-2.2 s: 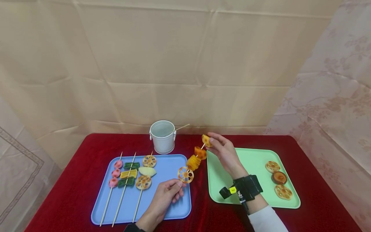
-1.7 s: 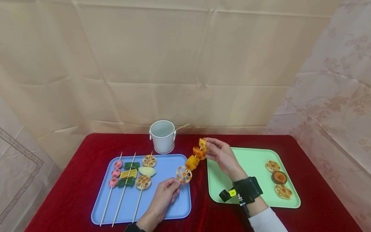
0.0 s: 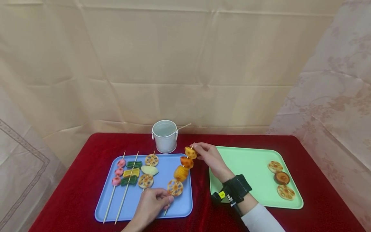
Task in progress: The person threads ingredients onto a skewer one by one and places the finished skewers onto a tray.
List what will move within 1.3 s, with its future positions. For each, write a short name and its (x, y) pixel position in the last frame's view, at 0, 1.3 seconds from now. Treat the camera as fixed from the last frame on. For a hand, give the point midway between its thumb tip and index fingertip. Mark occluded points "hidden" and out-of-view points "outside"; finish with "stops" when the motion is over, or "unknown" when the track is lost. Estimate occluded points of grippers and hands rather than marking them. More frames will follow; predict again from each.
wooden skewer with lotus root, yellow and orange pieces: (180, 177) (162, 185)
orange half lotus root slice: (190, 153) (164, 160)
left hand: (174, 198) (162, 205)
right hand: (193, 146) (166, 154)

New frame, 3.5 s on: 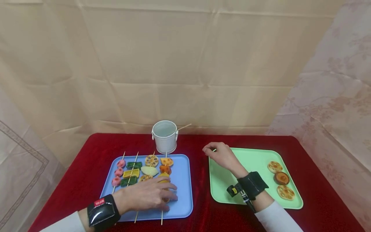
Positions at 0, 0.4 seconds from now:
right hand: (204, 150) (198, 141)

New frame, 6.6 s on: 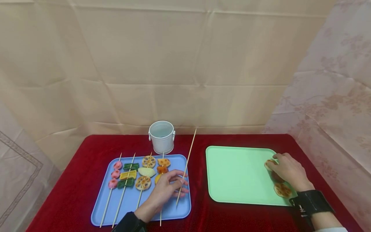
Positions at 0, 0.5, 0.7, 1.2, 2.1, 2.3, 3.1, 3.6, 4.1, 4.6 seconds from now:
round lotus root slice: (270, 164) (270, 163) (270, 162) (265, 160) (220, 146) (216, 145) (214, 137) (214, 136) (211, 138) (207, 141)
right hand: (271, 162) (269, 163) (269, 163) (264, 160) (222, 142) (219, 140) (218, 135) (218, 135) (214, 135) (209, 139)

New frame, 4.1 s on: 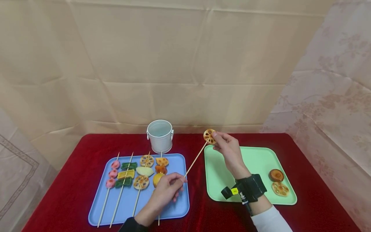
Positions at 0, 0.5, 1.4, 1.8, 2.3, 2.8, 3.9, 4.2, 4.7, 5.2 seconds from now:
thin wooden skewer: (190, 168) (189, 167) (190, 162) (188, 161) (184, 163) (179, 165) (177, 165) (177, 165) (180, 164) (183, 163)
round lotus root slice: (210, 137) (205, 140) (193, 153) (191, 156) (185, 160) (182, 162) (179, 161) (179, 161) (182, 162) (184, 161)
brown mushroom cap: (277, 175) (277, 175) (277, 175) (277, 175) (277, 175) (277, 175) (277, 175) (277, 174) (260, 157) (239, 146)
left hand: (186, 180) (188, 174) (190, 166) (189, 164) (183, 169) (179, 170) (176, 170) (176, 170) (179, 171) (182, 170)
right hand: (213, 134) (208, 138) (195, 151) (193, 154) (212, 152) (240, 159) (276, 173) (276, 172) (259, 156) (237, 144)

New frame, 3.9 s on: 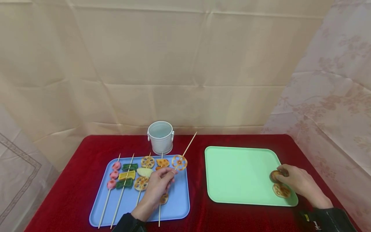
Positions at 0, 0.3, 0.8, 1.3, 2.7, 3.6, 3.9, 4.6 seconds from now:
thin wooden skewer: (177, 166) (177, 166) (181, 165) (183, 164) (189, 170) stops
round lotus root slice: (179, 162) (179, 162) (182, 163) (185, 162) (190, 168) stops
brown mushroom cap: (277, 176) (277, 175) (260, 158) (238, 147) (211, 143) (213, 140) stops
left hand: (177, 171) (177, 171) (179, 172) (182, 171) (186, 177) stops
right hand: (277, 174) (277, 173) (259, 157) (238, 145) (214, 139) stops

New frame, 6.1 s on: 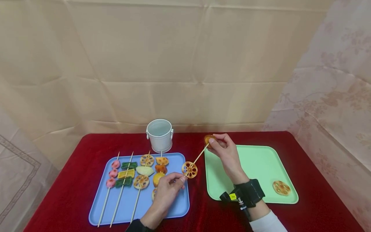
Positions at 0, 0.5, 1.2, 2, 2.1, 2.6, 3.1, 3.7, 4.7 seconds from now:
thin wooden skewer: (189, 170) (189, 171) (194, 173) (192, 172) (191, 172) (189, 168) (189, 167) (186, 165) (180, 163)
round lotus root slice: (190, 169) (189, 171) (194, 172) (191, 172) (191, 171) (189, 167) (190, 167) (186, 163) (180, 162)
brown mushroom cap: (210, 140) (208, 141) (211, 142) (203, 147) (202, 149) (194, 153) (195, 153) (192, 151) (185, 149)
left hand: (187, 178) (187, 179) (191, 182) (190, 180) (189, 179) (188, 176) (187, 176) (184, 174) (179, 172)
right hand: (212, 139) (210, 140) (211, 138) (202, 144) (199, 146) (196, 147) (198, 146) (216, 143) (271, 173)

